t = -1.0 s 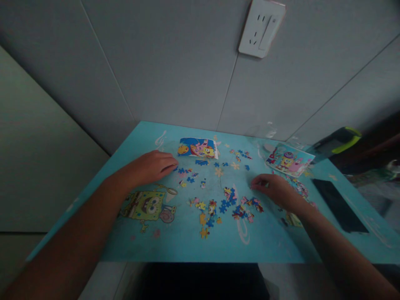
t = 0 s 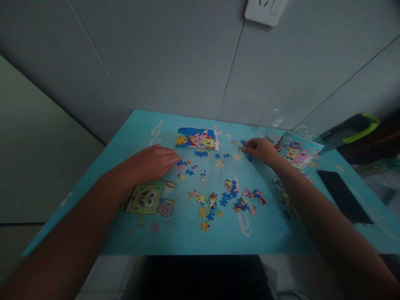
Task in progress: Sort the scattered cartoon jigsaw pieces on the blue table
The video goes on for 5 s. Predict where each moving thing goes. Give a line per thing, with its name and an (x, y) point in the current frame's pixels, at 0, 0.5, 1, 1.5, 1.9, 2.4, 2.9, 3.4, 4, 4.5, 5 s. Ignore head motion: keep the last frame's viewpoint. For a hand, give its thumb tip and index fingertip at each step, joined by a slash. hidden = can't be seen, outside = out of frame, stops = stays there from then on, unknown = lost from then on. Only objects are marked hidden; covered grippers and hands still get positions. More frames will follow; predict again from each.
dark red jigsaw piece: (262, 201) (262, 201) (261, 200) (263, 197) (230, 224) (164, 173) (162, 171) (158, 174) (162, 172) stops
blue and pink jigsaw piece: hidden hidden hidden hidden (260, 194) (260, 194) (259, 192) (270, 191) (247, 142) (237, 138) (237, 138)
left hand: (175, 163)/(180, 165) (178, 167)/(181, 166) (183, 171)/(187, 170) (186, 172)/(191, 172) (225, 234)/(225, 221) (167, 178)/(164, 177) (163, 175)/(159, 171) (168, 188)/(170, 179) (174, 197)/(179, 189) (180, 206)/(189, 197) (189, 216)/(202, 208)
right hand: (243, 149)/(246, 148) (243, 146)/(246, 147) (267, 202)/(262, 195) (269, 199)/(265, 200) (243, 233)/(236, 233) (263, 195)/(257, 190) (261, 194)/(257, 190) (271, 190)/(265, 187) (248, 142)/(247, 144) (238, 138)/(237, 136) (252, 198)/(246, 194)

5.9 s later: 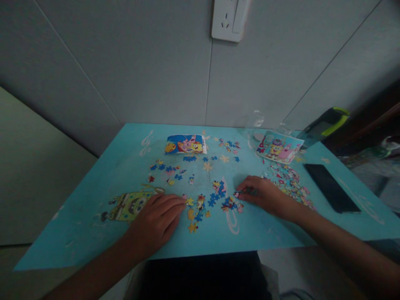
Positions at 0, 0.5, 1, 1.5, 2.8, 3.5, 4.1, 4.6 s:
white and red patterned jigsaw piece: (237, 194) (246, 193) (246, 195) (221, 146) (237, 138) hidden hidden hidden
yellow jigsaw piece: (190, 202) (190, 202) (190, 202) (190, 202) (190, 202) (194, 199) (197, 196) (187, 197)
left hand: (177, 214)/(187, 206) (176, 213)/(187, 205) (177, 213)/(188, 206) (178, 212)/(190, 206) (178, 213)/(186, 207) (178, 204)/(175, 200) (177, 202)/(178, 198) (172, 202)/(178, 196)
right hand: (240, 196)/(238, 194) (248, 194)/(245, 189) (249, 196)/(249, 196) (221, 148)/(223, 150) (236, 137)/(239, 136) (188, 204)/(185, 196) (201, 198)/(197, 195) (192, 197)/(192, 198)

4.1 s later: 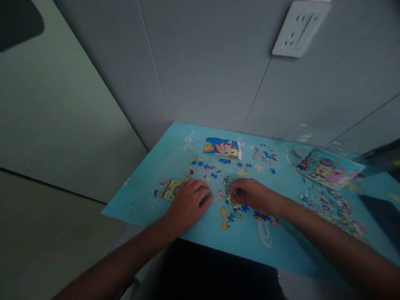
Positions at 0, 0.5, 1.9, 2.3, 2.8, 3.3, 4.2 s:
yellow jigsaw piece: (229, 197) (222, 196) (190, 182) (187, 180) (187, 177) stops
pink jigsaw piece: (221, 197) (221, 197) (221, 197) (221, 195) (270, 148) (266, 146) (268, 145)
left hand: (212, 198)/(212, 194) (208, 196)/(212, 193) (189, 202)/(195, 187) (192, 204)/(192, 188) (190, 202)/(191, 186) (188, 201)/(191, 185) (194, 202)/(200, 190)
right hand: (233, 200)/(229, 197) (227, 197)/(226, 198) (225, 198)/(220, 191) (222, 200)/(219, 196) (270, 148)/(267, 147) (267, 148)/(267, 148) (254, 190)/(252, 190)

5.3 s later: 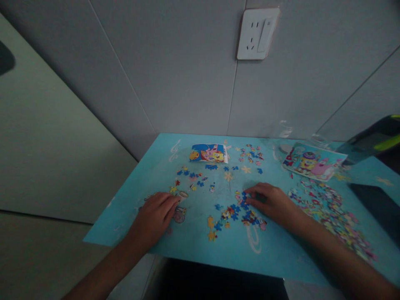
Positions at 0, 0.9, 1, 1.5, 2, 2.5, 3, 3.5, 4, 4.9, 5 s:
blue patterned jigsaw piece: (245, 196) (244, 194) (245, 191) (245, 194) (253, 153) (239, 152) (240, 152) hidden hidden hidden hidden
yellow and pink jigsaw piece: (238, 195) (238, 195) (238, 195) (237, 193) (235, 182) (234, 171) (233, 161) (238, 145) (241, 148) hidden hidden
blue and red jigsaw piece: hidden hidden hidden hidden hidden hidden hidden (241, 204) (245, 204) (244, 184) (243, 185)
left hand: (175, 206)/(180, 200) (195, 202)/(201, 198) (205, 206)/(211, 203) (232, 197)/(234, 195) (235, 199)/(236, 200) (237, 201)/(237, 200) (234, 164)/(233, 166) (237, 148)/(237, 149) (233, 154)/(237, 153) (236, 186)/(239, 179) (236, 186)/(238, 179)
right hand: (248, 200)/(244, 194) (249, 196)/(243, 192) (250, 194)/(243, 190) (247, 197)/(247, 195) (256, 152)/(255, 153) (243, 154)/(242, 153) (247, 210)/(242, 202) (245, 208)/(243, 204) (247, 209)/(242, 204) (248, 188)/(239, 182) (248, 188)/(239, 181)

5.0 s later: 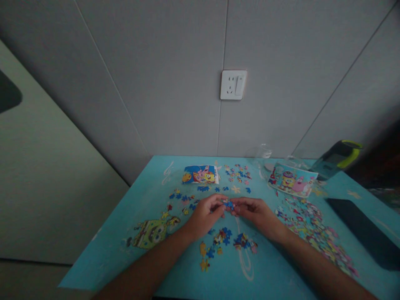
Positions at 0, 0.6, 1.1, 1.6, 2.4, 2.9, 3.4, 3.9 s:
pink and blue jigsaw piece: (227, 203) (226, 202) (227, 205) (224, 209) (180, 202) (184, 202) hidden hidden
blue and red jigsaw piece: (233, 206) (233, 208) (231, 210) (229, 212) (237, 188) (235, 165) stops
left hand: (226, 207)/(228, 200) (226, 207)/(227, 200) (226, 209)/(228, 203) (224, 213)/(228, 209) (177, 203)/(178, 204) (180, 206)/(182, 205) (181, 208)/(182, 206) (182, 209)/(183, 205)
right hand: (236, 209)/(229, 202) (237, 206)/(233, 203) (234, 208)/(233, 208) (234, 211)/(232, 210) (242, 188)/(241, 188) (237, 164)/(237, 164) (253, 169)/(252, 169) (261, 243)/(255, 240)

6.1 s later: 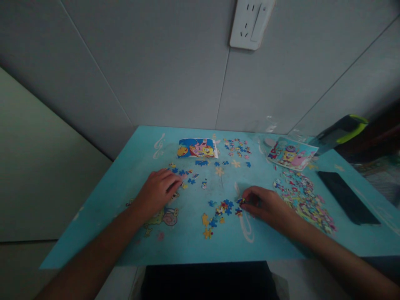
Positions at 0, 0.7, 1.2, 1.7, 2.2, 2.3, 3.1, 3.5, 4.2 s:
dark multicolored jigsaw piece: (241, 202) (198, 203) (194, 198) (173, 175) (176, 176) (176, 176) hidden hidden hidden
dark blue jigsaw piece: hidden hidden hidden (244, 206) (242, 203) (242, 203) (239, 176) (224, 141) (226, 142)
left hand: (181, 184)/(181, 183) (193, 213)/(195, 209) (189, 198)/(191, 199) (172, 176)/(174, 175) (175, 178)/(176, 176) stops
right hand: (244, 206)/(244, 202) (203, 205)/(202, 206) (200, 202)/(198, 203) (244, 201)/(239, 194) (244, 207)/(242, 203) (244, 206)/(242, 204) (245, 175)/(242, 177) (227, 142)/(225, 143) (246, 174)/(240, 171)

